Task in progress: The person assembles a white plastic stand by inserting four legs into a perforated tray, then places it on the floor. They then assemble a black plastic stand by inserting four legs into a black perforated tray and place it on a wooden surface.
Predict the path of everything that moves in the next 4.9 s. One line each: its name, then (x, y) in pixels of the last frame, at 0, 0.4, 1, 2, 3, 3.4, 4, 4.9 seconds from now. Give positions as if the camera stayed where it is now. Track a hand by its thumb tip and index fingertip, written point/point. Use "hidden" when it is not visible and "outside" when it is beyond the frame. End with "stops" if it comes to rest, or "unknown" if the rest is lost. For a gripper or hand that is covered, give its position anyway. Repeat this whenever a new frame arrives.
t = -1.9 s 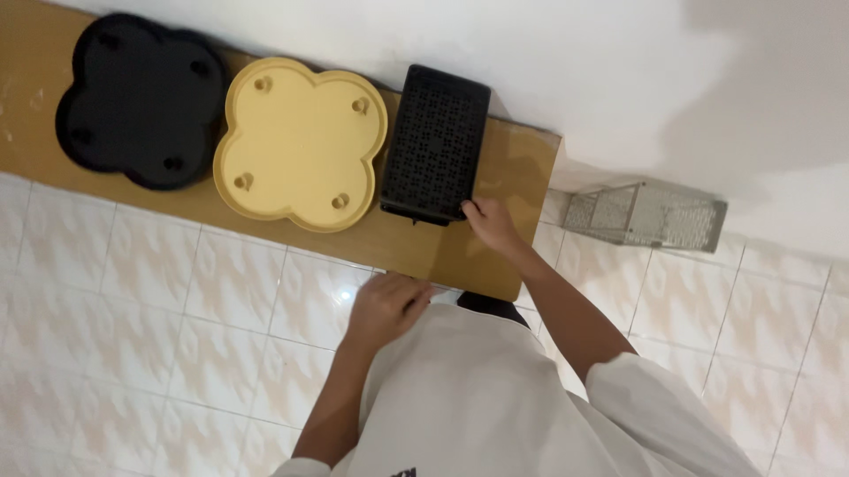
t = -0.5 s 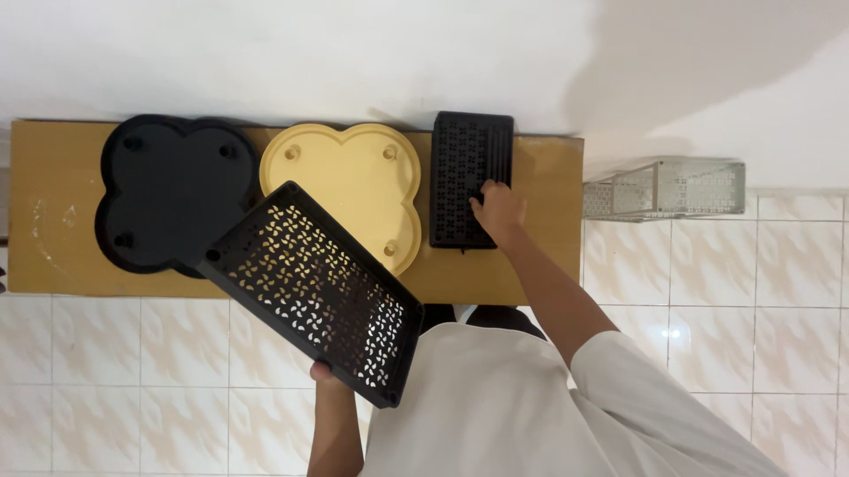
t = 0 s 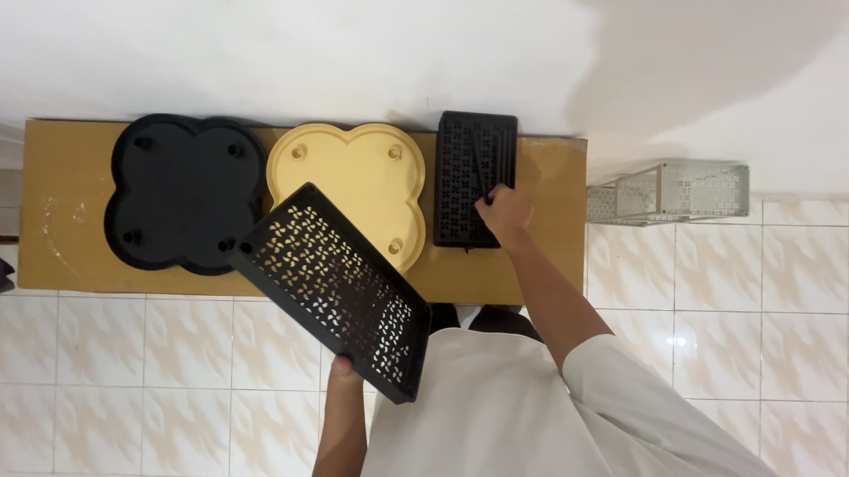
black perforated tray: (333, 291) (398, 264) (670, 314) outside outside (811, 399) (723, 426) (607, 413)
black plastic leg: (478, 167) (509, 162) (789, 244) outside outside outside outside (683, 321)
left hand: (350, 347)/(362, 299) (433, 349)/(382, 257) (628, 376)/(642, 250) outside outside (847, 378)/(795, 335) (743, 368)/(712, 327) (609, 377)/(603, 334)
right hand: (480, 199)/(492, 199) (517, 204)/(513, 201) (697, 297)/(695, 298) outside outside outside outside (692, 336)/(706, 324)

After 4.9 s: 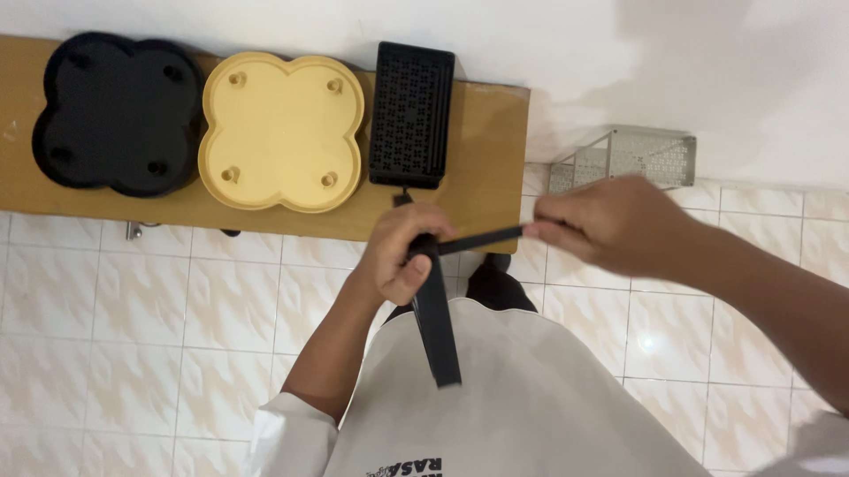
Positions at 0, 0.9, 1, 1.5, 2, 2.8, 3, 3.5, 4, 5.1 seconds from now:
black perforated tray: (431, 302) (378, 304) (380, 303) (378, 267) (439, 195) (578, 241) (618, 242) (651, 251) (669, 285) (673, 332)
black plastic leg: (524, 231) (358, 197) (358, 198) (347, 134) (505, 67) (729, 109) (807, 104) (834, 139) outside (837, 216)
black plastic leg: hidden hidden hidden (454, 170) (509, 249) (744, 256) (817, 276) (844, 299) outside outside
left hand: (425, 259)/(442, 234) (309, 307)/(299, 280) (312, 310)/(302, 282) (298, 249)/(294, 223) (445, 238)/(389, 115) (597, 314)/(589, 261) (650, 333)/(642, 276) (686, 349)/(685, 308) (704, 386)/(681, 361) (671, 397)/(661, 373)
right hand: (527, 241)/(548, 237) (421, 169)/(406, 174) (422, 169)/(409, 173) (437, 193)/(424, 169) (466, 278)/(470, 251) (650, 280)/(631, 270) (690, 288)/(668, 289) (703, 334)/(705, 301) (763, 338)/(764, 310) (798, 371)/outside

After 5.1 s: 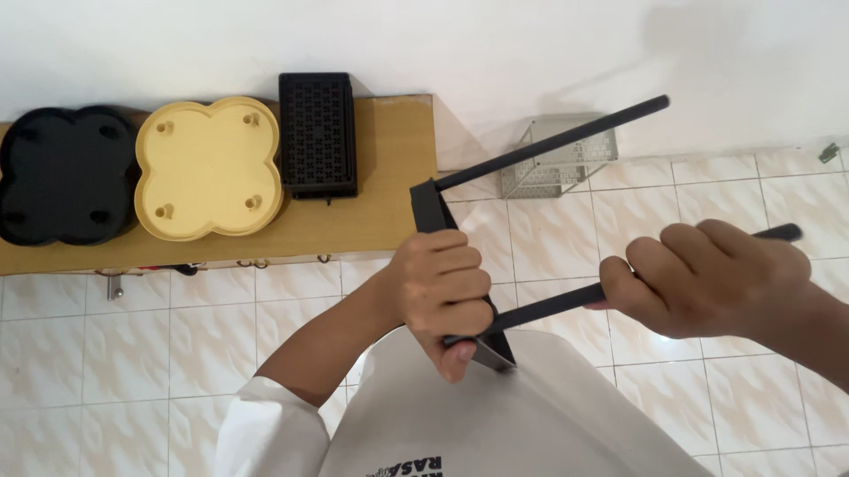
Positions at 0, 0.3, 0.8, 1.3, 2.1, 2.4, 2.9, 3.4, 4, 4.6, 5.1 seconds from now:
black perforated tray: (459, 272) (461, 277) (450, 271) (404, 316) (154, 244) (72, 234) (95, 318) (95, 313) (192, 279) (449, 309) (552, 352)
black plastic leg: (552, 142) (547, 143) (495, 141) (320, 244) (170, 178) (112, 171) (225, 244) (220, 239) (307, 269) (538, 331) (616, 345)
black plastic leg: (645, 278) (647, 268) (601, 227) (278, 201) (87, 148) (28, 127) (156, 190) (152, 184) (266, 183) (515, 234) (567, 266)
black plastic leg: hidden hidden hidden hidden hidden hidden hidden hidden (321, 78) (590, 207) (696, 256)
left hand: (470, 333)/(450, 310) (486, 335)/(467, 315) (498, 319)/(477, 303) (254, 312)/(287, 300) (267, 300)/(124, 236) (156, 298)/outside outside/(9, 272) outside/(20, 260) (171, 285)/(95, 234) (452, 401)/(416, 227) (544, 428)/(547, 306)
right hand: (594, 292)/(626, 257) (609, 301)/(646, 265) (577, 263)/(590, 234) (541, 325)/(495, 297) (209, 272)/(198, 247) (184, 235)/(152, 199) (360, 167)/(333, 167) (353, 165)/(343, 168) (342, 84)/(317, 70) (536, 212)/(515, 203) (621, 270)/(608, 252)

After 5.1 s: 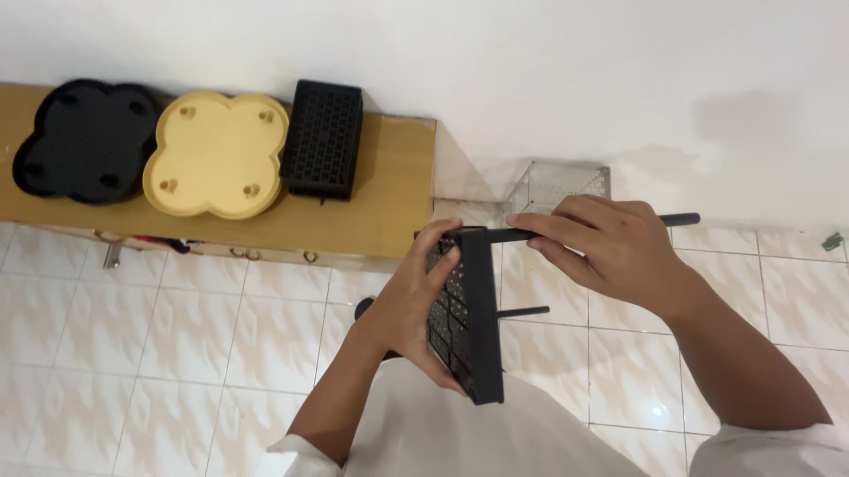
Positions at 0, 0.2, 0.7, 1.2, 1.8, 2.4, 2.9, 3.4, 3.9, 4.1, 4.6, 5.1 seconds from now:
black perforated tray: (464, 313) (452, 341) (385, 389) (334, 393) (360, 369) (363, 339) (359, 334) (305, 325) (222, 299) (210, 296) (183, 275) (180, 293)
black plastic leg: (523, 311) (521, 325) (457, 334) (398, 342) (425, 317) (419, 304) (414, 293) (342, 277) (268, 261) (258, 259) (277, 230) (291, 210)
black plastic leg: (481, 231) (497, 243) (436, 266) (387, 270) (405, 247) (397, 221) (396, 222) (354, 214) (275, 180) (254, 188) (202, 172) (231, 177)
black plastic leg: (593, 228) (570, 255) (497, 330) (451, 340) (492, 322) (494, 275) (485, 256) (442, 269) (361, 237) (356, 232) (307, 200) (185, 198)
left hand: (459, 398)/(451, 256) (434, 390)/(435, 272) (371, 358)/(394, 353) (320, 360)/(339, 361) (363, 334)/(369, 333) (369, 300)/(376, 304) (338, 275)/(360, 289) (293, 278)/(323, 290) (201, 242)/(249, 257) (192, 248)/(232, 260) (172, 225)/(240, 222) (69, 284)/(112, 246)
right hand: (533, 242)/(516, 219) (513, 270)/(497, 249) (435, 367)/(424, 343) (405, 347)/(409, 332) (452, 341)/(460, 320) (463, 291)/(474, 274) (459, 262)/(491, 240) (400, 281)/(440, 266) (315, 258)/(354, 229) (326, 263)/(360, 244) (272, 235)/(306, 215) (354, 146)/(349, 137)

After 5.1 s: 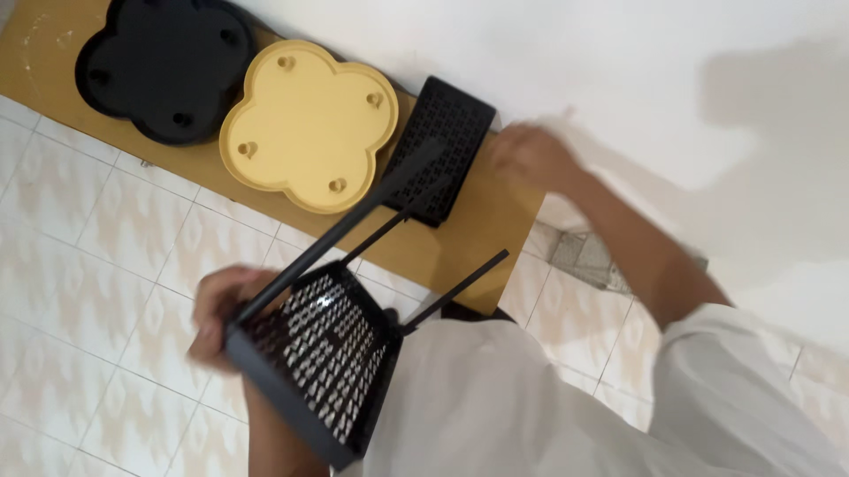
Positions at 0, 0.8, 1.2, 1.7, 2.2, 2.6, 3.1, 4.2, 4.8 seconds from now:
black perforated tray: (318, 358) (347, 401) (342, 314) (419, 274) (467, 355) (560, 378) (651, 411) (653, 418) (694, 405)
black plastic leg: (455, 290) (447, 271) (442, 244) (502, 290) (558, 444) (632, 471) outside outside hidden
black plastic leg: (395, 220) (356, 244) (361, 195) (476, 203) (520, 355) (648, 382) (707, 430) (734, 424) (759, 396)
black plastic leg: (338, 231) (268, 295) (336, 163) (522, 165) (575, 252) (694, 294) (800, 348) (790, 359) (820, 356)
black plastic leg: hidden (460, 189) (561, 193) (486, 378) (549, 377) (699, 408) (764, 425) (756, 429) (825, 459)
left hand: (206, 324)/(251, 273) (211, 442)/(233, 378) (221, 289)/(267, 234) (365, 189)/(414, 157) (459, 351)/(482, 321) (581, 406)/(580, 379) (680, 439)/(668, 416) (674, 451)/(669, 433) (708, 462)/(716, 452)
right hand: (498, 171)/(497, 159) (450, 194)/(459, 174) (542, 162)/(547, 180) (421, 358)/(440, 328) (511, 396)/(520, 330) (640, 396)/(626, 381) (690, 429)/(684, 404) (701, 432)/(731, 420) (747, 457)/(776, 447)

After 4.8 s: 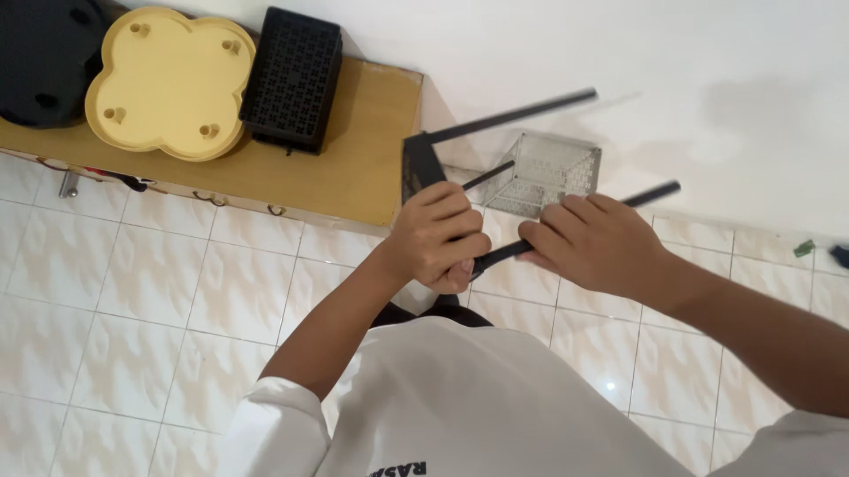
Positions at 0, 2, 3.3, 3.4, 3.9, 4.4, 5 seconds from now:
black perforated tray: (438, 205) (348, 244) (373, 183) (366, 182) (450, 171) (468, 204) (246, 265)
black plastic leg: hidden (509, 205) (393, 38) (375, 26) (456, 1) (443, 59) (153, 110)
black plastic leg: (487, 176) (437, 127) (297, 33) (282, 33) (374, 92) (390, 194) (188, 255)
black plastic leg: (511, 115) (308, 77) (456, 170) (489, 212) (566, 282) (622, 275) (420, 235)
black plastic leg: (578, 224) (463, 178) (542, 153) (539, 159) (632, 176) (649, 153) (367, 142)
left hand: (469, 256)/(473, 244) (227, 196)/(273, 179) (387, 255)/(369, 249) (417, 264)/(398, 260) (369, 190)/(306, 169) (377, 204)/(365, 191) (72, 283)/(74, 203)

